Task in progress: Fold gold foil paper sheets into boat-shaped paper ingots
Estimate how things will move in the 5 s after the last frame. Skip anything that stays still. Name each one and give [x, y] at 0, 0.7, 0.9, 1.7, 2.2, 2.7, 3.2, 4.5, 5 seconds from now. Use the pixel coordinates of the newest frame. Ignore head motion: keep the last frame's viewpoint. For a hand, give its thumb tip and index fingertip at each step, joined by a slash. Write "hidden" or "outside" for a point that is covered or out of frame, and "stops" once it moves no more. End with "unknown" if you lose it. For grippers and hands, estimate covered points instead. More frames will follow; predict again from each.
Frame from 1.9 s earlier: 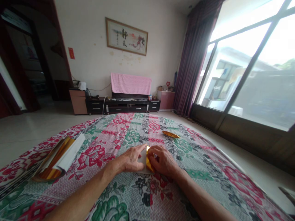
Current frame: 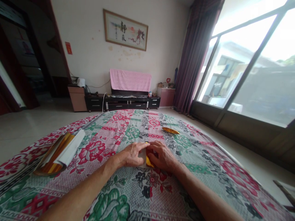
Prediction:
left hand: [142, 159]/[151, 145] [144, 156]/[151, 145] [145, 156]/[151, 144] [147, 160]/[152, 147] [150, 159]/[152, 157] [150, 160]/[153, 157] [148, 160]/[154, 155] [148, 161]/[155, 157] [149, 160]/[155, 157]
right hand: [151, 154]/[147, 153] [149, 158]/[148, 154] [149, 160]/[149, 155] [150, 167]/[150, 149] [153, 167]/[149, 146] [153, 167]/[150, 146] [153, 168]/[150, 144] [152, 144]/[153, 144] [153, 142]/[154, 143]

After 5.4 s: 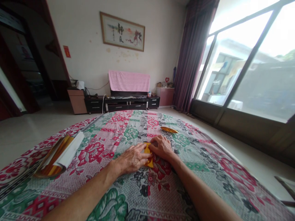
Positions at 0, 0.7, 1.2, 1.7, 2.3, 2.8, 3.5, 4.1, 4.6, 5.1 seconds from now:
gold foil paper sheet: [148, 154] [149, 155] [148, 154] [149, 157] [145, 148] [143, 148] stops
left hand: [147, 160]/[153, 157] [149, 164]/[152, 162] [148, 169]/[152, 170] [147, 168]/[151, 169] [142, 159]/[144, 161] [140, 158]/[142, 160] [138, 156]/[142, 158] [136, 158]/[142, 161] [132, 157]/[141, 161] [134, 155]/[141, 158]
right hand: [151, 145]/[151, 143] [150, 145]/[151, 143] [150, 145]/[151, 143] [149, 145]/[147, 146] [149, 146]/[147, 143] [149, 149]/[147, 151] [152, 158]/[145, 158] [150, 155]/[146, 158] [147, 152]/[145, 155] [147, 152]/[145, 155]

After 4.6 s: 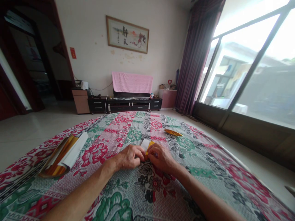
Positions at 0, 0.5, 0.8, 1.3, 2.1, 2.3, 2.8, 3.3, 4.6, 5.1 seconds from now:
left hand: [136, 160]/[145, 164] [138, 158]/[145, 161] [137, 157]/[145, 160] [136, 159]/[146, 163] [136, 159]/[145, 163] [135, 155]/[144, 158] [132, 154]/[141, 153] [136, 156]/[143, 155] [144, 156]/[145, 157] [143, 155]/[145, 156]
right hand: [151, 155]/[149, 158] [151, 155]/[149, 158] [154, 161]/[148, 159] [152, 159]/[149, 160] [149, 156]/[149, 159] [148, 156]/[149, 160] [149, 159]/[149, 160] [149, 160]/[148, 161] [153, 159]/[149, 161] [154, 159]/[149, 160]

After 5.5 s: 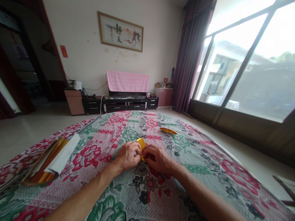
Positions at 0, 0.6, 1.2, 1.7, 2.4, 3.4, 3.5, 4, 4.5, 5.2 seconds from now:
left hand: [137, 155]/[139, 156] [138, 154]/[140, 156] [138, 154]/[140, 155] [138, 154]/[141, 152] [138, 154]/[141, 152] [136, 153]/[140, 154] [135, 153]/[139, 155] [139, 157]/[140, 155] [136, 155]/[140, 156] [128, 150]/[136, 151]
right hand: [149, 159]/[143, 159] [148, 160]/[144, 161] [149, 159]/[146, 162] [149, 160]/[145, 161] [147, 159]/[143, 164] [151, 163]/[141, 165] [151, 163]/[141, 165] [151, 163]/[141, 165] [152, 164]/[141, 164] [152, 159]/[144, 158]

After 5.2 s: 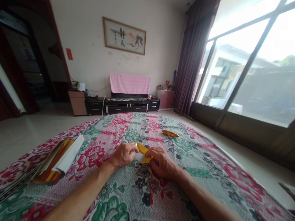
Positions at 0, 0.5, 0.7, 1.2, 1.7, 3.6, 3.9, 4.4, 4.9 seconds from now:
left hand: [131, 151]/[138, 153] [128, 154]/[138, 153] [130, 155]/[140, 155] [133, 157]/[141, 161] [136, 157]/[143, 162] [136, 158]/[143, 162] stops
right hand: [154, 162]/[146, 160] [155, 158]/[151, 161] [156, 156]/[152, 157] [157, 153]/[153, 154] [155, 161]/[148, 159] [151, 160]/[148, 162] [149, 158]/[147, 161] stops

